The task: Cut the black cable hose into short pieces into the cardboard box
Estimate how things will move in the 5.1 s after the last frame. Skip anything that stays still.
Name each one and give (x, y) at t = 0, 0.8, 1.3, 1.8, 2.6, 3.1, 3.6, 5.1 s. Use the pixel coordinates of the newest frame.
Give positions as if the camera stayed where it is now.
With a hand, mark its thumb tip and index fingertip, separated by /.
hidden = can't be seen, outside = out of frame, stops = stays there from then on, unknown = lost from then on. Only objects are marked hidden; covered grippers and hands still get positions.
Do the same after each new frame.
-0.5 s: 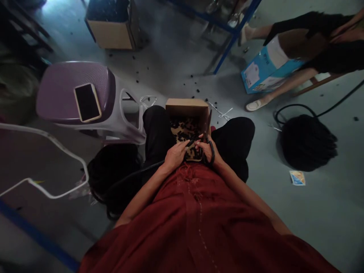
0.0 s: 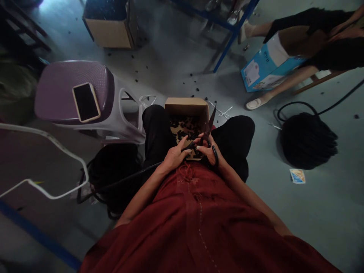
black cable hose: (191, 146) (191, 147) (191, 147) (191, 148) (192, 144) (192, 142) (189, 138) (188, 140)
large black-handled scissors: (209, 136) (207, 135) (208, 135) (212, 133) (211, 131) (211, 131) (210, 136) (202, 150)
left hand: (190, 151)/(188, 136) (189, 151)/(192, 139) (191, 153)/(192, 140) (185, 156)/(189, 154) (190, 148)/(187, 154) (188, 142)/(183, 150) (182, 139)/(183, 143) (186, 144)/(186, 140)
right hand: (196, 148)/(200, 137) (195, 148)/(198, 140) (196, 149)/(199, 139) (200, 144)/(204, 135) (202, 141)/(204, 132) (201, 141)/(204, 132) (203, 145)/(204, 138) (199, 158)/(203, 150)

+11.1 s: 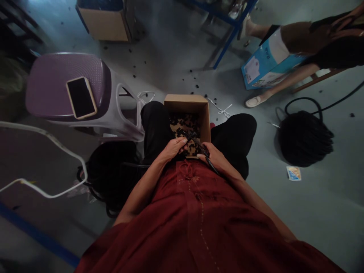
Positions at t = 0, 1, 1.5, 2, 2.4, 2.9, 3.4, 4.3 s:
left hand: (188, 140)/(188, 145) (186, 139)/(189, 138) (187, 139)/(190, 138) (187, 139)/(189, 137) (189, 137)/(192, 143) (189, 138)/(190, 142) (188, 139)/(191, 139) (190, 139)/(191, 144)

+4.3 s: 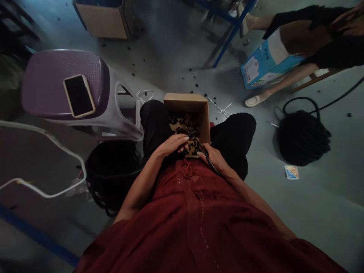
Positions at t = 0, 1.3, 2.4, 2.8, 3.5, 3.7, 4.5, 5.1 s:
left hand: (190, 138)/(191, 143) (188, 140)/(188, 135) (188, 139)/(186, 145) (187, 139)/(184, 146) (188, 139)/(185, 146) (188, 140)/(185, 146) (187, 144)/(191, 140) (196, 146)/(197, 141)

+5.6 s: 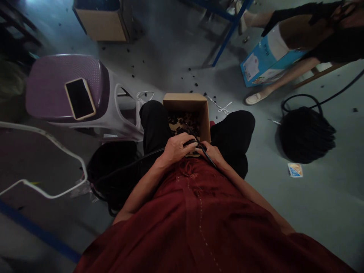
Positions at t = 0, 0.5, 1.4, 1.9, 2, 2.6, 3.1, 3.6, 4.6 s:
black cable hose: (188, 142) (191, 143) (192, 139) (183, 129) (183, 128) (184, 128) (184, 128) (185, 131) (186, 132)
large black-handled scissors: (201, 145) (208, 139) (213, 128) (207, 139) (205, 140) (201, 144) stops
left hand: (196, 143)/(196, 142) (192, 146)/(196, 129) (189, 145)/(190, 139) (182, 132)/(183, 127) (182, 131)/(183, 127) (183, 132)/(183, 127) (183, 132)/(184, 128) (185, 135)/(185, 129) (185, 137)/(185, 131)
right hand: (197, 150)/(198, 146) (200, 143)/(202, 139) (203, 136)/(205, 132) (201, 145)/(203, 140) (200, 148)/(202, 142) (197, 150)/(198, 143) (196, 148)/(196, 143) (195, 147)/(195, 142) (198, 149)/(196, 146)

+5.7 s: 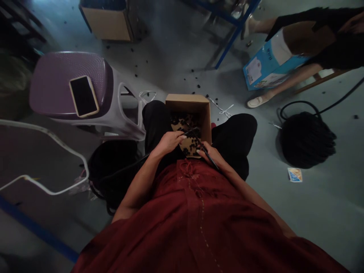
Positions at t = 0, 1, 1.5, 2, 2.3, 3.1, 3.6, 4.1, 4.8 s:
black cable hose: (187, 133) (187, 135) (187, 134) (189, 137) (190, 138) (195, 141) (194, 138) (189, 134) (189, 135)
large black-handled scissors: (201, 144) (201, 144) (201, 145) (207, 140) (207, 136) (211, 125) (209, 124) (209, 140) (204, 149)
left hand: (184, 136)/(183, 143) (186, 138)/(184, 136) (185, 139)/(184, 137) (188, 141)/(189, 136) (188, 143)/(189, 136) (191, 145)/(192, 152) (191, 142)/(194, 144) (186, 139)/(188, 136) (186, 140)/(188, 136)
right hand: (198, 151)/(197, 147) (198, 151)/(198, 150) (198, 151)/(199, 150) (200, 144)/(201, 142) (196, 140)/(199, 134) (202, 137)/(204, 129) (200, 136)/(202, 128) (207, 149)/(207, 150) (200, 155)/(201, 149)

